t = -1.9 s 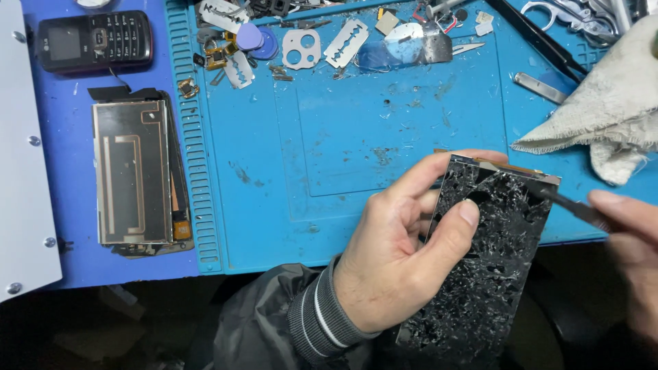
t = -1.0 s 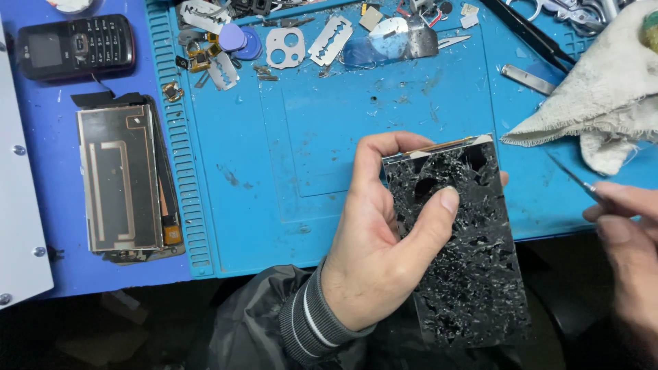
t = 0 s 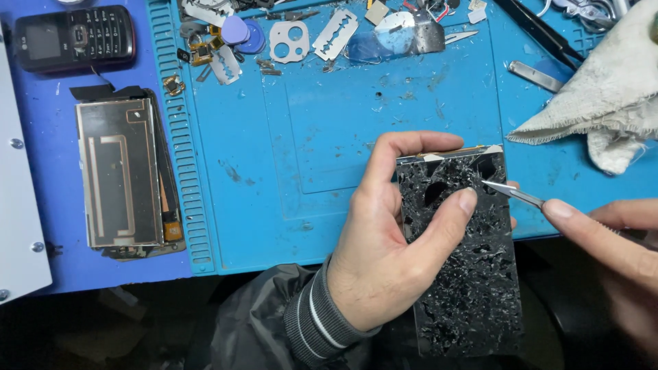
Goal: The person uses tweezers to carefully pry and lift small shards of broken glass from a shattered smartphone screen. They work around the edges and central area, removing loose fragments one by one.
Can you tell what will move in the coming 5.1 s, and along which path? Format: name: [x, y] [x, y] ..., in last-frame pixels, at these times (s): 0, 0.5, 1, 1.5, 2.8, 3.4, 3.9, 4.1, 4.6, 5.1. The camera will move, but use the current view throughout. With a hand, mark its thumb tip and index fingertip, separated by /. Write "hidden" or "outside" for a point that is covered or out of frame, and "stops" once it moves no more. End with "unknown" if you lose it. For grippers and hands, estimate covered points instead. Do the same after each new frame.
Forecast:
shattered black smartphone screen: [460, 254] [463, 262] [463, 270] [464, 274] [465, 276] stops
left hand: [469, 205]/[457, 145] [473, 209]/[456, 152] [473, 216]/[461, 165] [473, 218]/[462, 170] [474, 223]/[457, 176] [474, 226]/[460, 179] [470, 220]/[451, 175] [471, 219]/[449, 175] [472, 222]/[450, 178] [473, 227]/[454, 180]
right hand: [582, 264]/[554, 212] [564, 281]/[552, 218] [573, 274]/[550, 222] [576, 277]/[547, 217] [565, 273]/[546, 213] [581, 261]/[550, 213] [580, 258]/[550, 207] [581, 254]/[551, 205] [576, 257]/[553, 203] [586, 253]/[552, 202]

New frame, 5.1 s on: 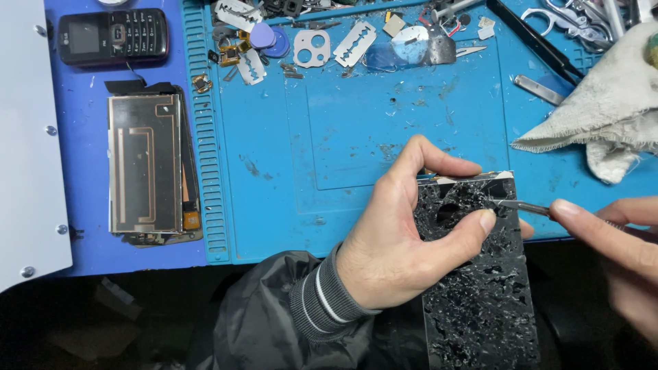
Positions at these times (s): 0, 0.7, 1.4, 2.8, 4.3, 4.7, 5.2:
shattered black smartphone screen: [475, 275] [471, 282] [465, 286] [454, 287] [436, 288] [441, 282] [446, 282]
metal scalpel: [578, 216] [579, 220] [577, 222] [573, 225] [565, 221] [562, 216] [564, 214]
left hand: [483, 225]/[466, 180] [483, 234]/[475, 187] [484, 238]/[479, 193] [476, 247]/[476, 202] [458, 249]/[463, 203] [462, 242]/[456, 198] [465, 239]/[454, 196]
right hand: [588, 264]/[556, 212] [589, 262]/[552, 216] [587, 267]/[548, 220] [588, 258]/[545, 223] [588, 252]/[541, 218] [579, 255]/[539, 213] [579, 248]/[540, 209]

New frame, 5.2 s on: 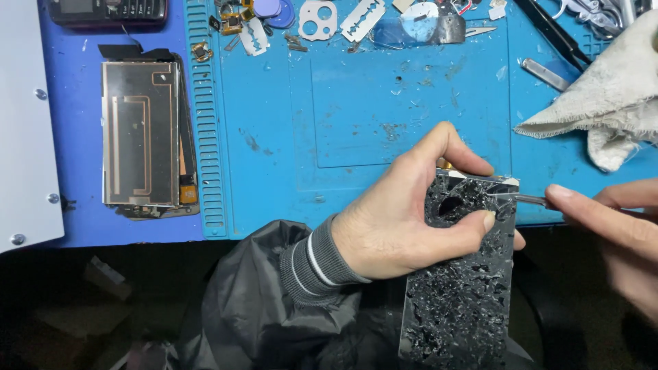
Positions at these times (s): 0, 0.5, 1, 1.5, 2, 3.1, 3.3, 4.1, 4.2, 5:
shattered black smartphone screen: [463, 270] [453, 275] [450, 274] [464, 270] [461, 271] [468, 260] [486, 258] [509, 228] [510, 227] [517, 269]
metal scalpel: [578, 206] [583, 216] [580, 214] [580, 206] [577, 206] [634, 205] [644, 205] [619, 188] [605, 205] [561, 173]
left hand: [486, 227]/[478, 180] [479, 239]/[484, 191] [478, 238]/[483, 190] [488, 231]/[480, 184] [484, 233]/[481, 185] [483, 209]/[470, 113] [501, 208]/[482, 107] [506, 186]/[464, 101] [506, 185]/[467, 102] [509, 215]/[466, 134]

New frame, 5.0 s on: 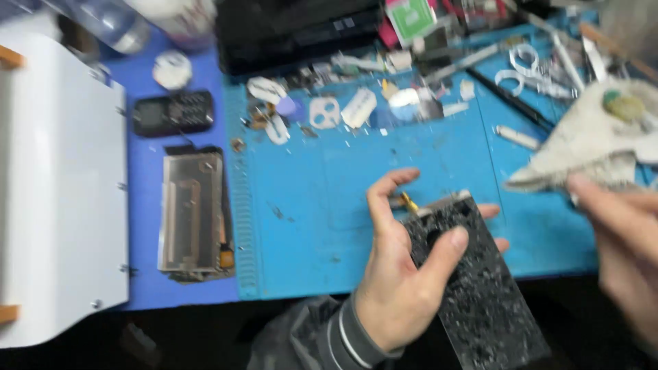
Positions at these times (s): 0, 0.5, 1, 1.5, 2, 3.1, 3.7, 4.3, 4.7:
shattered black smartphone screen: [476, 285] [471, 238] [477, 227] [475, 221] [464, 211] [456, 222] [456, 224] [455, 228] [457, 230]
metal scalpel: [531, 206] [518, 196] [525, 198] [534, 198] [530, 191] [536, 189] [515, 211] [536, 172] [545, 170]
left hand: [459, 240]/[418, 182] [444, 207]/[407, 154] [418, 197]/[425, 147] [411, 195]/[405, 139] [397, 182]/[386, 128] [400, 193]/[380, 137] [403, 192]/[380, 139] [406, 197]/[382, 141] [405, 197]/[384, 143]
right hand: [592, 224]/[575, 183] [526, 217]/[524, 190] [517, 218]/[505, 188] [538, 217]/[514, 190] [528, 209]/[509, 174] [536, 207]/[521, 174] [544, 241]/[504, 208] [538, 186]/[508, 165] [556, 185]/[544, 151]

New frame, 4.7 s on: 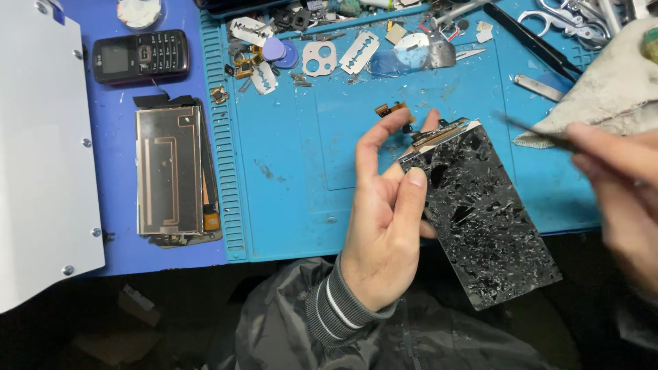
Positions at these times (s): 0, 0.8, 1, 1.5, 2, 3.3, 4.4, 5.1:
shattered black smartphone screen: [478, 214] [477, 205] [476, 207] [478, 223] [478, 223] [476, 218] [479, 226] [481, 233]
metal scalpel: [576, 147] [538, 183] [537, 183] [532, 190] [554, 193] [531, 193] stops
left hand: [420, 175]/[399, 112] [427, 174]/[412, 107] [432, 179]/[437, 119] [448, 185]/[457, 131] [432, 161]/[456, 130] [439, 170]/[459, 141] [438, 172]/[458, 145] [441, 175]/[461, 147]
right hand: [586, 164]/[578, 126] [532, 196]/[526, 165] [530, 197]/[525, 167] [535, 224]/[517, 182] [557, 217]/[553, 178] [539, 232]/[515, 189] [541, 234]/[510, 190] [547, 230]/[515, 187]

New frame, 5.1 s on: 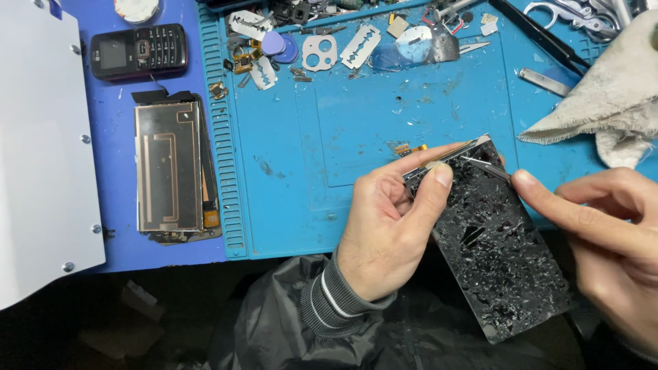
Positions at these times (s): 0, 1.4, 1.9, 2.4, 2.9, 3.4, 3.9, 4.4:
shattered black smartphone screen: [487, 238] [496, 251] [495, 251] [500, 248] [499, 247] [498, 247] [496, 236] [503, 238]
metal scalpel: [540, 191] [553, 192] [550, 190] [549, 184] [552, 186] [551, 186] [562, 183] [571, 178]
right hand: [553, 232]/[522, 188] [576, 235]/[538, 191] [570, 240]/[533, 191] [555, 226]/[535, 182] [569, 233]/[537, 180] [568, 228]/[534, 181] [619, 214]/[578, 155] [597, 182]/[561, 133]

